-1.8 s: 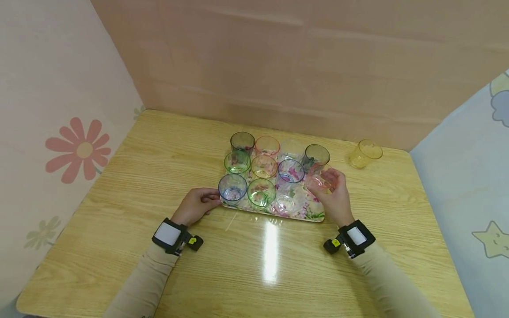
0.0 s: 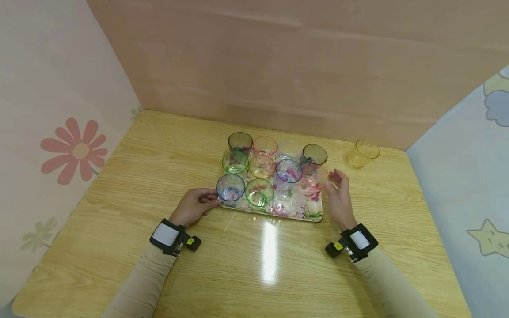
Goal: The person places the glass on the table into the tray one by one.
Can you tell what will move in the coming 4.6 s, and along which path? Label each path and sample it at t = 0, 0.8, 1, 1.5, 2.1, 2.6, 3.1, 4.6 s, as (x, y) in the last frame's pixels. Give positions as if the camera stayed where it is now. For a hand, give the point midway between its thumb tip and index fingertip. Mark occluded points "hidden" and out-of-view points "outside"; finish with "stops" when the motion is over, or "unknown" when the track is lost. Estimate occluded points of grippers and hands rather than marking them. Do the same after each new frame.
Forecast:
yellow translucent glass: (363, 154) (363, 154) (363, 154) (363, 154) (361, 155) (361, 152) (358, 169) (319, 204)
right hand: (336, 175) (394, 146) (395, 146) (383, 149) (373, 150) (375, 151) (370, 168) (325, 207)

